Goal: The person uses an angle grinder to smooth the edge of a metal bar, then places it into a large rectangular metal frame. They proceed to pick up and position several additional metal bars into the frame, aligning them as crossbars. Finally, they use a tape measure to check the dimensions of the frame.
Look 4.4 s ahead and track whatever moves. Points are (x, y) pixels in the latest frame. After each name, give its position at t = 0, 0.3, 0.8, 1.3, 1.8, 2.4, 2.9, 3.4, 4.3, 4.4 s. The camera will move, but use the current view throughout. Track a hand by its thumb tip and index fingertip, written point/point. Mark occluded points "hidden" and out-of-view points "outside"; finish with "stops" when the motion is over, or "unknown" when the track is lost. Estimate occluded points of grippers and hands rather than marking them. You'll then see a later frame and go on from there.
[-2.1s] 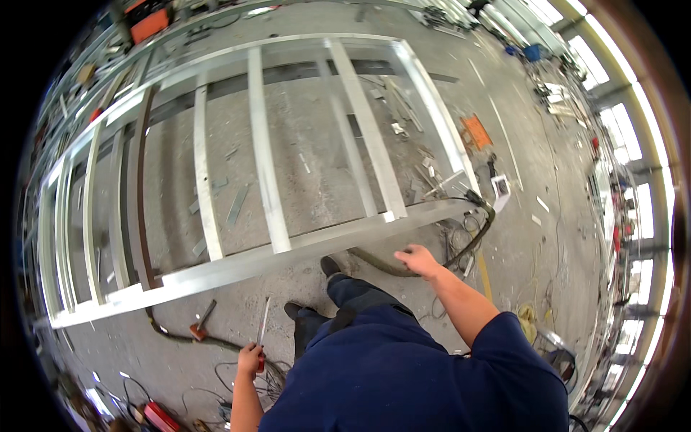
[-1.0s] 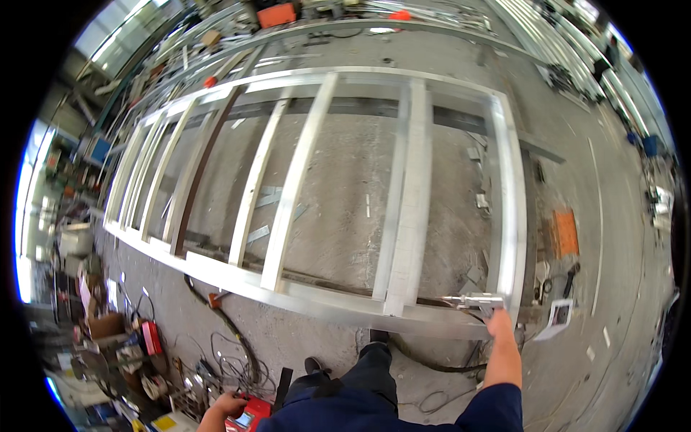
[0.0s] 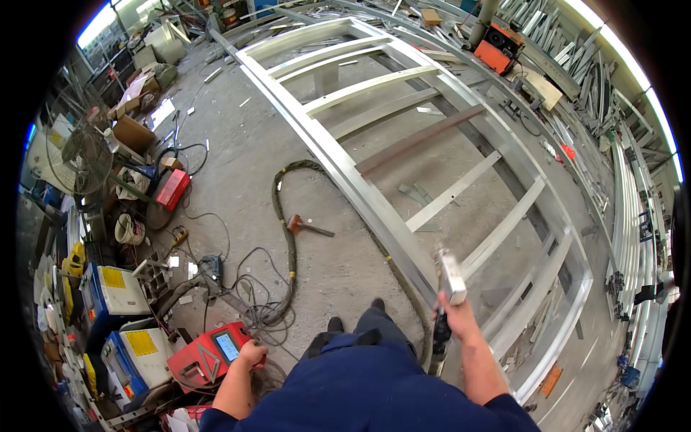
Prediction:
silver handheld welding gun with hose: (449, 285) (439, 214) (417, 197) (408, 196) (407, 194) (399, 173) (411, 210) (424, 170) (402, 146) (403, 145)
red tape measure: (259, 360) (253, 340) (218, 278) (222, 203) (266, 145) (298, 133) (272, 146) (276, 153) (255, 171) (264, 161)
left hand: (268, 351)/(263, 345) (261, 329)/(259, 329) (229, 271)/(227, 274) (235, 197)/(233, 198) (273, 142)/(276, 143) (300, 135)/(303, 135) (275, 147)/(278, 146) (280, 154)/(282, 152) (262, 168)/(264, 167) (272, 159)/(274, 158)
right hand: (439, 293)/(439, 299) (427, 217)/(433, 221) (408, 201)/(417, 203) (401, 198)/(409, 206) (419, 202)/(430, 208) (394, 175)/(409, 175) (404, 238)/(409, 243) (397, 191)/(397, 193) (376, 164)/(389, 171) (378, 162)/(392, 168)

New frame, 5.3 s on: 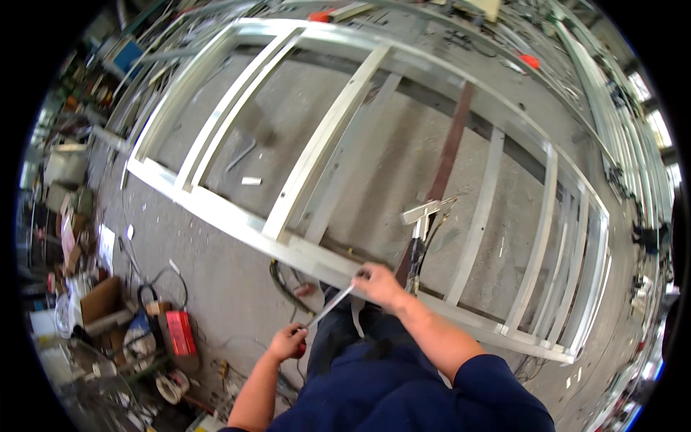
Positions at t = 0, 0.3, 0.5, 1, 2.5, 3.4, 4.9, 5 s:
red tape measure: (298, 348) (291, 374) (299, 375) (312, 351) (332, 326) stops
left hand: (306, 331)/(306, 332) (291, 357)/(293, 363) (299, 359)/(298, 364) (314, 334)/(316, 340) (332, 306)/(333, 311) stops
right hand: (353, 282)/(358, 276) (361, 277)/(368, 260) (357, 285)/(365, 259) (354, 279)/(365, 256) (355, 288)/(347, 261) (356, 287)/(357, 256) (355, 291)/(362, 258) (355, 291)/(362, 258)

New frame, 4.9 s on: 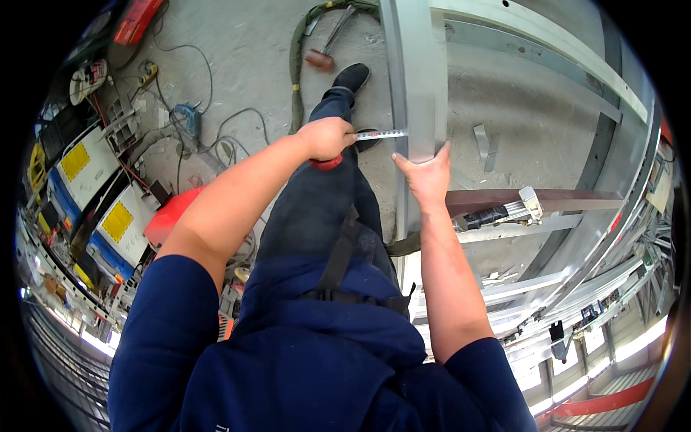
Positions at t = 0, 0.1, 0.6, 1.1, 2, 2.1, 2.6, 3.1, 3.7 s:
silver handheld welding gun with hose: (520, 208) (520, 208) (520, 208) (520, 208) (520, 208) (520, 208) (520, 208) (520, 208) (521, 235)
red tape measure: (326, 160) (324, 161) (325, 162) (325, 162) (380, 147) (380, 148) (379, 159) (388, 159) (394, 153)
left hand: (355, 140)/(344, 143) (353, 139)/(343, 143) (353, 141)/(344, 144) (354, 139)/(347, 144) (426, 130)/(400, 129) (429, 134)/(404, 128) (417, 145)/(400, 134) (422, 144)/(409, 131) (423, 142)/(411, 127)
right hand: (400, 160)/(449, 144) (401, 160)/(447, 143) (405, 164)/(444, 144) (406, 163)/(445, 144) (400, 156)/(442, 141) (399, 157)/(442, 140) (398, 159)/(435, 144) (413, 167)/(449, 152) (503, 228)/(505, 234)

